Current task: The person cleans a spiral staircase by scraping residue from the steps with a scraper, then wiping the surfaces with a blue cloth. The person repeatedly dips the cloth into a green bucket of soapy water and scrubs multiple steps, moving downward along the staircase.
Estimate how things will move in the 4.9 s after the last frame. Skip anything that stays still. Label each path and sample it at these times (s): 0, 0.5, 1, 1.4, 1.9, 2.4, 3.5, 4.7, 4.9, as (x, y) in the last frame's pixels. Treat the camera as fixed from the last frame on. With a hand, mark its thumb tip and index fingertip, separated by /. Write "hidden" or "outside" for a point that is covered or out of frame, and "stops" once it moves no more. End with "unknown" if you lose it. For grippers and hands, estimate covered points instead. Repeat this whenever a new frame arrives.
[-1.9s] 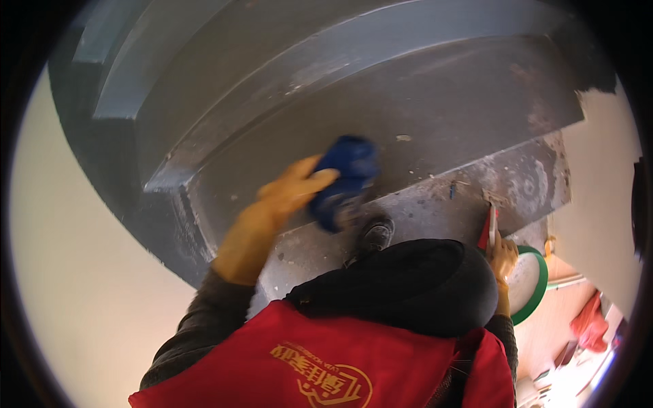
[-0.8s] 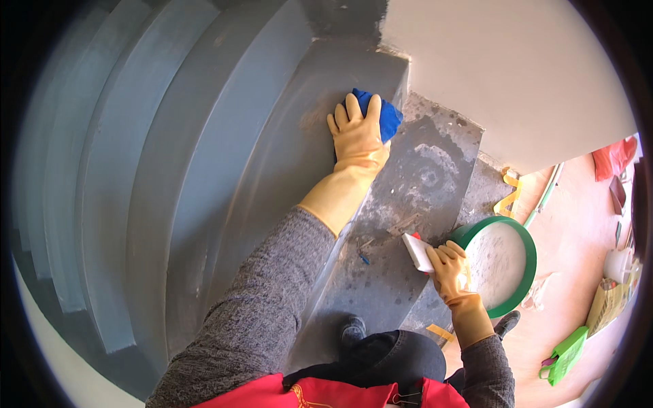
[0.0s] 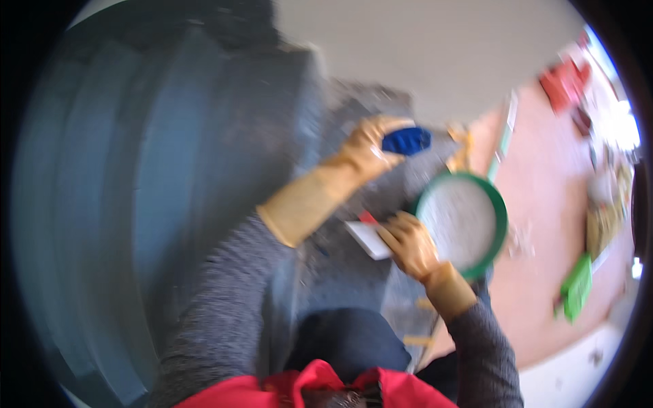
blue cloth: (406, 141) (437, 185) (459, 221) stops
white square scouring pad: (369, 239) (459, 289) (373, 207) (225, 292) (253, 368) (253, 364) (247, 400) outside (241, 402)
left hand: (401, 157)/(413, 125) (461, 237)/(468, 218) (384, 218)/(376, 192) (227, 295)/(212, 275) (263, 367)/(239, 361) (265, 361)/(235, 357) (243, 392)/(236, 399) outside (241, 394)/(233, 400)
right hand: (389, 247)/(381, 227) (458, 308)/(459, 297) (363, 266)/(364, 232) (276, 214)/(275, 195) (267, 259)/(262, 255) (225, 252)/(214, 235) (220, 250)/(220, 229) (221, 240)/(219, 218) (220, 237)/(219, 214)

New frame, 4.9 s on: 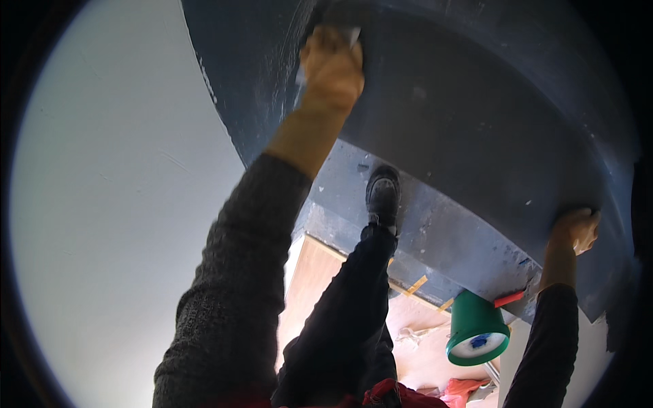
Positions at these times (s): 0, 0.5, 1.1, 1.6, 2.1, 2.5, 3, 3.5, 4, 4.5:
white square scouring pad: (331, 51) (328, 67) (318, 125) (296, 142) (406, 61) (392, 55) (275, 128) (274, 102) (616, 189) (526, 71)
left hand: (354, 56)/(332, 34) (351, 68)/(324, 51) (328, 132)/(313, 107) (302, 139)/(299, 142) (403, 47)/(395, 21) (395, 62)/(404, 49) (302, 117)/(306, 96) (285, 108)/(287, 97) (606, 181)/(591, 172) (523, 70)/(509, 75)
right hand: (590, 210)/(597, 212) (590, 209)/(596, 210) (590, 208)/(595, 209) (588, 208)/(594, 209) (587, 210)/(594, 213) (585, 209)/(594, 210) (581, 205)/(587, 205) (580, 201)/(591, 206) (575, 199)/(587, 205) (572, 201)/(586, 206)

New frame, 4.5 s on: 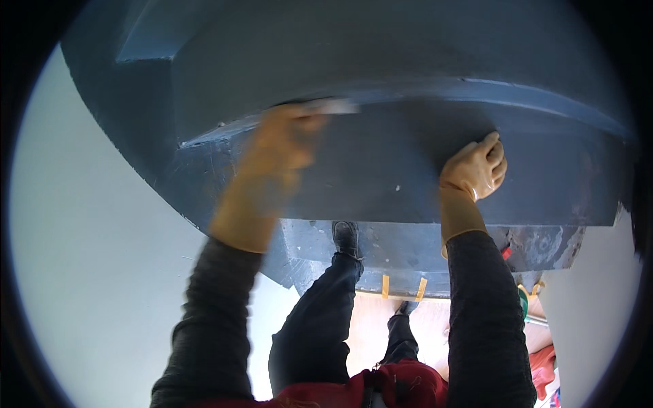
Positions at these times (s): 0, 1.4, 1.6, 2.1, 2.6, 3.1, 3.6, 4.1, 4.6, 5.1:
white square scouring pad: (324, 107) (272, 115) (218, 139) (231, 135) (402, 102) (237, 129) (330, 180) (285, 199) (258, 205) (281, 203)
left hand: (316, 114)/(319, 120) (257, 121)/(260, 120) (213, 140)/(212, 138) (223, 137)/(221, 138) (375, 118)/(374, 106) (231, 137)/(226, 131) (353, 194)/(335, 171) (306, 205)/(284, 196) (270, 203)/(256, 201) (283, 201)/(267, 203)
right hand: (476, 143)/(497, 134) (489, 142)/(506, 133) (488, 145)/(506, 136) (488, 142)/(505, 133) (486, 140)/(504, 132) (491, 137)/(506, 131) (495, 135)/(509, 131) (496, 133)/(511, 126) (507, 127)/(520, 124) (500, 128)/(513, 128)

